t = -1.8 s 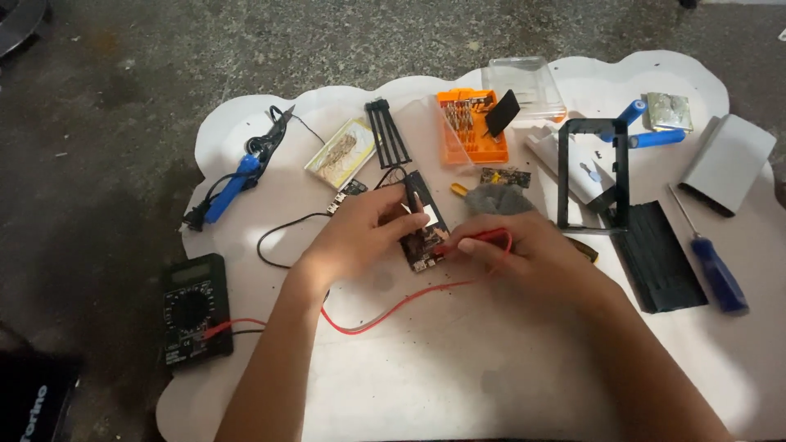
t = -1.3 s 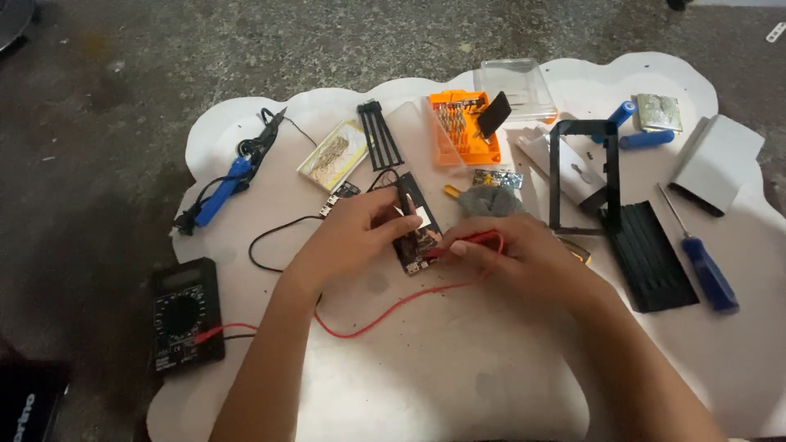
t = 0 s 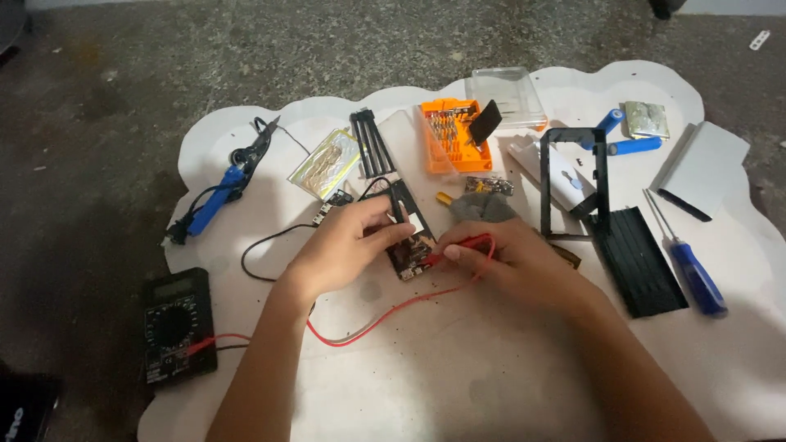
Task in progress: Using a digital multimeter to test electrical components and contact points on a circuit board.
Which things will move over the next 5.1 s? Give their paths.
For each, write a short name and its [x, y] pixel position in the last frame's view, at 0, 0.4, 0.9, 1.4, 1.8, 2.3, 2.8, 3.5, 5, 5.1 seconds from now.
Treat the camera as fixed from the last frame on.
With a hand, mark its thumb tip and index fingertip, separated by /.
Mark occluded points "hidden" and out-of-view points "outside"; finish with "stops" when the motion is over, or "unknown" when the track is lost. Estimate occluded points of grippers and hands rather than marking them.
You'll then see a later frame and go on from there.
right hand: [453, 247]/[430, 249] [446, 254]/[432, 258] [445, 251]/[431, 256] [445, 251]/[434, 257] [448, 255]/[437, 263] [449, 257]/[437, 260] [448, 253]/[435, 260] [447, 253]/[435, 259] [458, 243]/[450, 255] [458, 246]/[450, 254]

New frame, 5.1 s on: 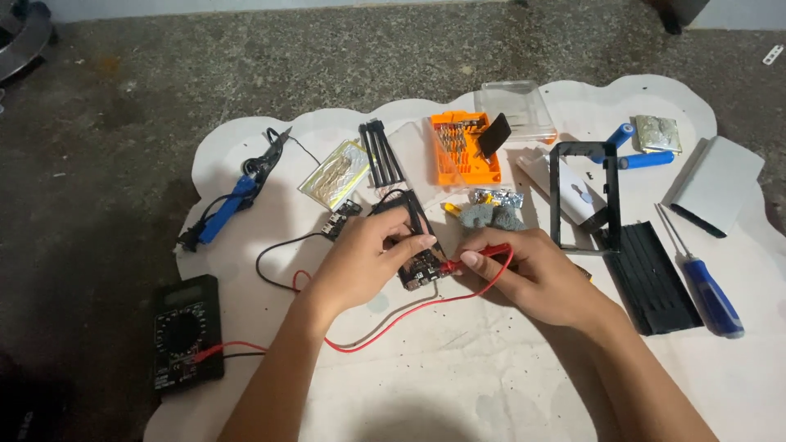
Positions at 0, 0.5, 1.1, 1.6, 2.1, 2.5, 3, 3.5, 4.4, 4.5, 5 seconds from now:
left hand: [424, 239]/[428, 235] [423, 236]/[428, 234] [423, 236]/[424, 240] [422, 236]/[419, 240] [425, 232]/[417, 245] [420, 235]/[415, 245] [424, 233]/[420, 243] [428, 237]/[421, 249] [428, 233]/[413, 247] [426, 233]/[416, 242] [425, 233]/[382, 243]

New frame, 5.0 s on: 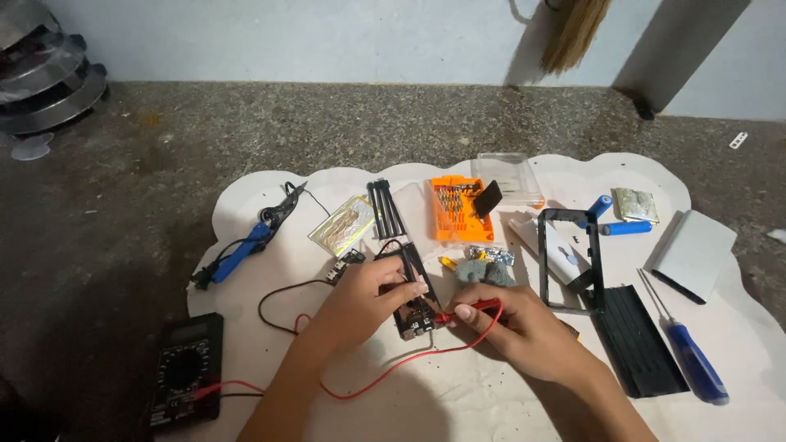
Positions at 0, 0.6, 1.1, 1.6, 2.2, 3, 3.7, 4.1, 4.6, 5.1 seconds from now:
left hand: [422, 286]/[381, 293] [423, 287]/[416, 293] [423, 287]/[398, 297] [422, 287]/[416, 295] [416, 288]/[418, 285] [419, 286]/[424, 283] [417, 286]/[422, 285] [416, 285]/[418, 284] [415, 287]/[417, 288] [411, 279]/[408, 277]

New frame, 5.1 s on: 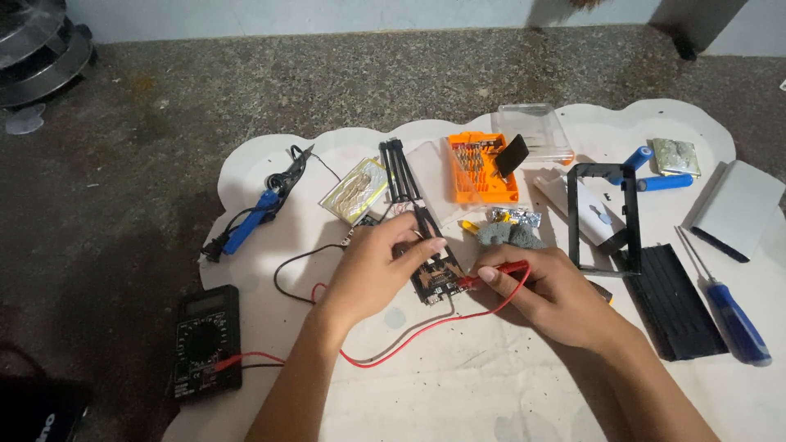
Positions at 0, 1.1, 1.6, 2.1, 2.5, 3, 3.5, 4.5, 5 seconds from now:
right hand: [483, 269]/[474, 279] [479, 269]/[463, 267] stops

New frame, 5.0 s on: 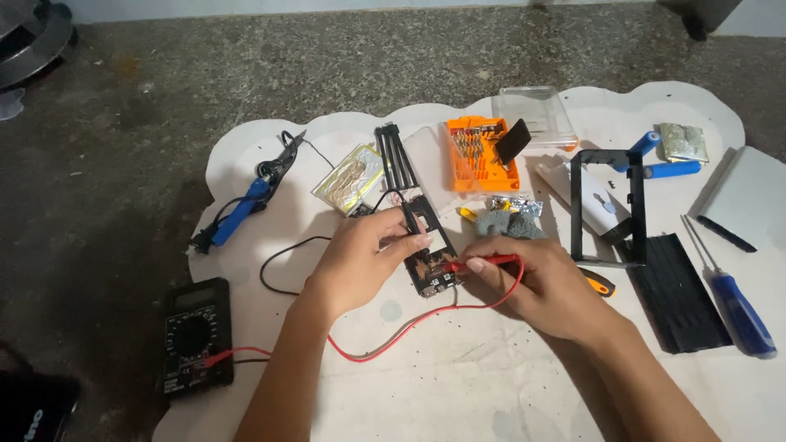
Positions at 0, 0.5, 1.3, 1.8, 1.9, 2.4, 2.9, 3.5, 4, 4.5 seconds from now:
red multimeter probe: [483, 263] [486, 259] [497, 257] [498, 265] [502, 261] [511, 254] [510, 257] [505, 259] [508, 258] [496, 266]
black multimeter probe: [410, 221] [410, 220] [403, 220] [421, 226] [423, 225] [441, 234] [445, 235] [443, 237] [443, 234] [419, 236]
left hand: [422, 237]/[426, 231] [425, 238]/[430, 233] [421, 235]/[424, 230] [436, 248]/[438, 242] [437, 248]/[437, 244] [454, 251]/[458, 243] [457, 253]/[459, 245] [454, 253]/[456, 248] [455, 250]/[458, 249] [430, 264]/[430, 258]
right hand: [471, 261]/[457, 258] [475, 258]/[463, 261] [484, 252]/[471, 266] [487, 263]/[482, 279] [492, 256]/[485, 274] [500, 251]/[494, 268] [496, 256]/[491, 272] [497, 257]/[491, 274] [495, 255]/[488, 271] [483, 266]/[476, 278]

